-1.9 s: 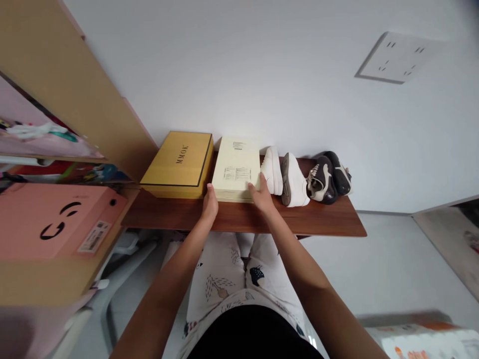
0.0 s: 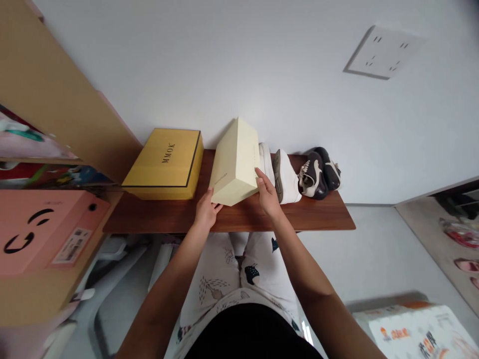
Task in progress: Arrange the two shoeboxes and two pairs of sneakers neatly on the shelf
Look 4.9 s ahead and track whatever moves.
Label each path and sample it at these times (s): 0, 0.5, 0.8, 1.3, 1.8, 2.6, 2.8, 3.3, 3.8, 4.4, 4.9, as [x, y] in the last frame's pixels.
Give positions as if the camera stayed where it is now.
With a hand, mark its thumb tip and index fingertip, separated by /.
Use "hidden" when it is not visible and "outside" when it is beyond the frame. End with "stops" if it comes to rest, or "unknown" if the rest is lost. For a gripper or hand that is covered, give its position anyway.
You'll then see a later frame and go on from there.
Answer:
cream shoebox: [236, 163] [224, 170] [224, 169] stops
white sneaker: [266, 163] [266, 163] [266, 163] [266, 163] [266, 163] [270, 164] [267, 165] [263, 165] [261, 165] [259, 170] [259, 170]
black sneaker with cream laces: [312, 176] [312, 176] [312, 176] [312, 176] [312, 176] [312, 176] [312, 176] [312, 176] [312, 176] [311, 174] [304, 170]
left hand: [210, 187]/[214, 187] [203, 183]/[199, 178] [206, 185]/[200, 178] [204, 182]/[200, 178] [269, 205]/[258, 187] [276, 189]/[265, 175] [274, 191]/[271, 178] [273, 188]/[275, 182] [268, 186]/[271, 181] [318, 200]/[309, 184] [321, 195]/[321, 187]
right hand: [260, 180]/[256, 169] [250, 187]/[242, 184] [249, 189]/[241, 185] [246, 187]/[241, 184] [293, 200]/[304, 193] [290, 199]/[295, 191] [288, 201]/[292, 191] [283, 193]/[283, 185] [281, 192]/[281, 183] [331, 188]/[338, 183] [332, 192]/[332, 182]

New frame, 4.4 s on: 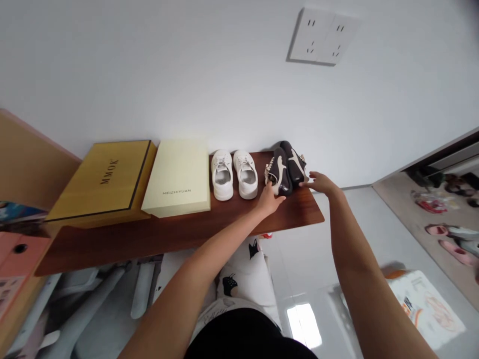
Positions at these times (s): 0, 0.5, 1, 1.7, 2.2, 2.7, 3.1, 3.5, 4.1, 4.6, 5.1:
yellow MMOK shoebox: [106, 181] [106, 181] [106, 181] [106, 181] [106, 181] [106, 181] [99, 185] [82, 187] [98, 187] stops
left hand: [284, 199]/[275, 183] [287, 193]/[287, 184] unknown
right hand: [298, 183]/[305, 177] [299, 188]/[299, 177] [294, 187]/[292, 177] [289, 177]/[287, 169] [229, 276]/[224, 269] [206, 299]/[205, 290] [205, 304]/[204, 293] [182, 242]/[187, 236] [184, 206]/[170, 211] [212, 206]/[220, 194] [219, 210]/[220, 202]

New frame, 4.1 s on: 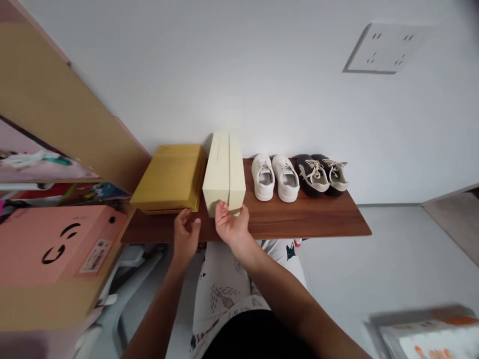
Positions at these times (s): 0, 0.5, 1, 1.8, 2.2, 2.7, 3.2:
cream shoebox: [225, 173] [237, 174] [229, 180] [226, 176] stops
white sneaker: [286, 177] [286, 177] [286, 177] [295, 187] [294, 186] [291, 181] [291, 181]
black sneaker with cream laces: [333, 175] [333, 175] [333, 175] [333, 175] [333, 175] [348, 170] [338, 170]
left hand: [198, 220]/[188, 209] [218, 212]/[212, 200] [222, 211]/[207, 194] [263, 191]/[270, 193] [273, 198]/[266, 188] [331, 181]/[329, 179] unknown
right hand: [235, 200]/[224, 203] [263, 201]/[266, 193] [264, 207]/[264, 200] [310, 204]/[308, 201] [314, 201]/[318, 201] [350, 179]/[359, 180] [355, 187]/[358, 190]

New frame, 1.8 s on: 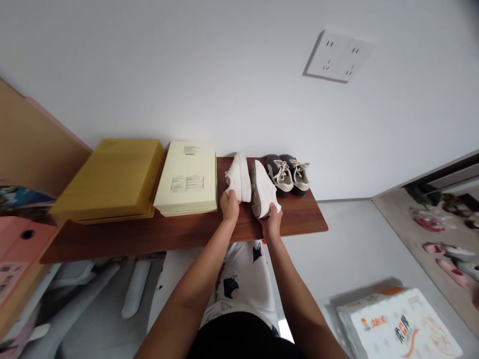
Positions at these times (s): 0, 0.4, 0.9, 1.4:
black sneaker with cream laces: [297, 174] [297, 174] [310, 172] [302, 172]
left hand: [229, 193]/[236, 196] [239, 201]/[231, 191] [295, 183]/[294, 181] unknown
right hand: [274, 206]/[274, 203] [279, 203]/[284, 202] [312, 181]/[319, 181] [316, 188]/[319, 191]

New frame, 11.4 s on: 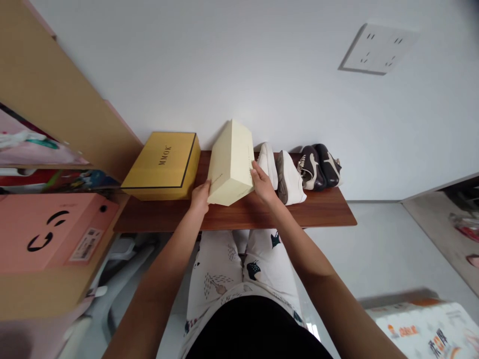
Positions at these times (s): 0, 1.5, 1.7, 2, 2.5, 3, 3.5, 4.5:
cream shoebox: [231, 164] [221, 165] [223, 165] [219, 166] stops
white sneaker: [268, 165] [268, 165] [268, 165] [268, 165] [267, 166] [269, 164] [261, 164] [258, 164]
white sneaker: [290, 179] [290, 179] [290, 179] [290, 179] [292, 178] [291, 171] [285, 167] [279, 168]
right hand: [252, 168]/[252, 161] [242, 174]/[236, 179] [250, 173]/[248, 171] [299, 171]/[292, 169] [290, 201]/[294, 194] [289, 196]/[292, 188] [285, 190]/[283, 180] [279, 186]/[279, 177]

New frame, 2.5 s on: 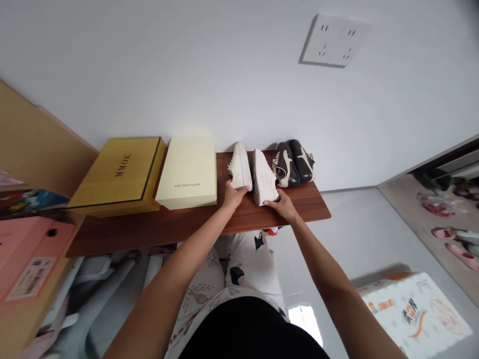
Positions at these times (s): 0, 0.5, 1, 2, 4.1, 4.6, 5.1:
white sneaker: [240, 168] [241, 166] [233, 166] [231, 167] stops
white sneaker: [264, 178] [263, 171] [257, 167] [252, 168] stops
left hand: [248, 188]/[232, 180] [252, 188]/[247, 173] [241, 189]/[243, 179] [239, 188]/[239, 179] [287, 187]/[287, 182] [278, 222]/[283, 219] [156, 248]/[158, 252]
right hand: [264, 202]/[269, 193] [263, 197]/[266, 188] [260, 191]/[258, 181] [254, 188]/[253, 177] [299, 184]/[297, 176] [302, 196]/[306, 183] [233, 268]/[231, 257]

